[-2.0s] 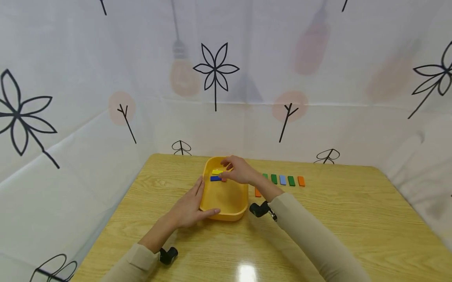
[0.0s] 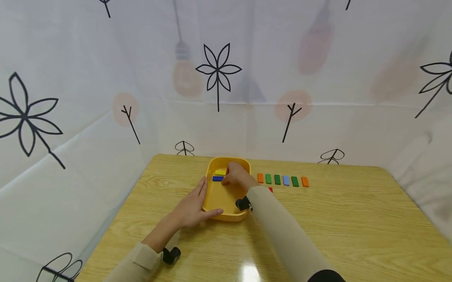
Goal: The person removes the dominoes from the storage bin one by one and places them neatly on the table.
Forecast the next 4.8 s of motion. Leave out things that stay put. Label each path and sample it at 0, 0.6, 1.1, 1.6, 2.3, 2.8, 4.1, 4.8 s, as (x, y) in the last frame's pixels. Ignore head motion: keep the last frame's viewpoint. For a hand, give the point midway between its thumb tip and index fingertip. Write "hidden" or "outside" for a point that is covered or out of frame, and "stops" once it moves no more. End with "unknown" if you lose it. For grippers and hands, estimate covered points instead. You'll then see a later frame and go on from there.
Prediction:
pink domino: hidden (226, 173) (234, 171) (240, 177) (251, 182) (266, 185) (282, 192) (279, 193)
right hand: (230, 180) (230, 175) (236, 173) (243, 180) (252, 185) (269, 187) (286, 194) (283, 195)

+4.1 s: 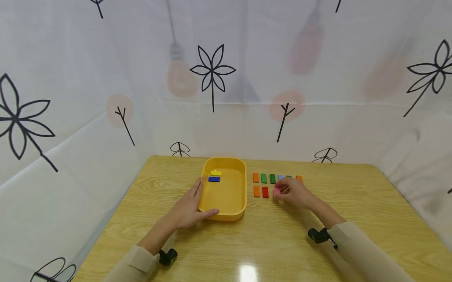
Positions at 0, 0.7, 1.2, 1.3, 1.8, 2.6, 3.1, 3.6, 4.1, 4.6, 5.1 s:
right hand: (281, 193) (278, 193) (278, 193) (278, 193) (279, 194) (279, 189) (263, 186) (248, 179) (233, 171) (225, 170) (226, 177)

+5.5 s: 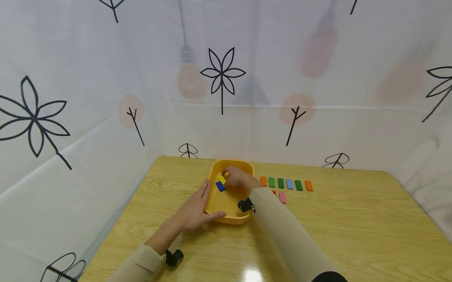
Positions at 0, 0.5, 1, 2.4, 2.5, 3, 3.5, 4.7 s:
yellow domino: (222, 179) (223, 179) (224, 178) (244, 177) (245, 178) (252, 181) (265, 185) (292, 195)
right hand: (229, 182) (228, 182) (230, 181) (249, 179) (250, 180) (257, 183) (271, 187) (298, 198)

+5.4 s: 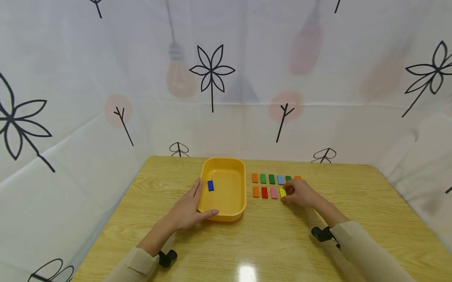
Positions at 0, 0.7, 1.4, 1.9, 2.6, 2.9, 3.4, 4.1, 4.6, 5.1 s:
right hand: (289, 196) (287, 191) (264, 188) (244, 190) (226, 191) (221, 188) (215, 188) (215, 194) stops

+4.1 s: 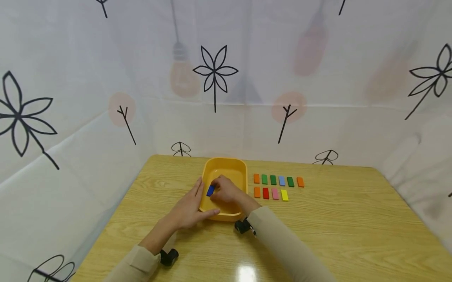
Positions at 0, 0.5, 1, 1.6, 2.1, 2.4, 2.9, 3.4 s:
dark blue domino: (210, 190) (211, 192) (211, 191) (211, 182) (237, 177) (265, 176) (285, 181) (296, 194)
right hand: (216, 194) (215, 196) (216, 196) (215, 186) (242, 180) (268, 179) (290, 185) (301, 197)

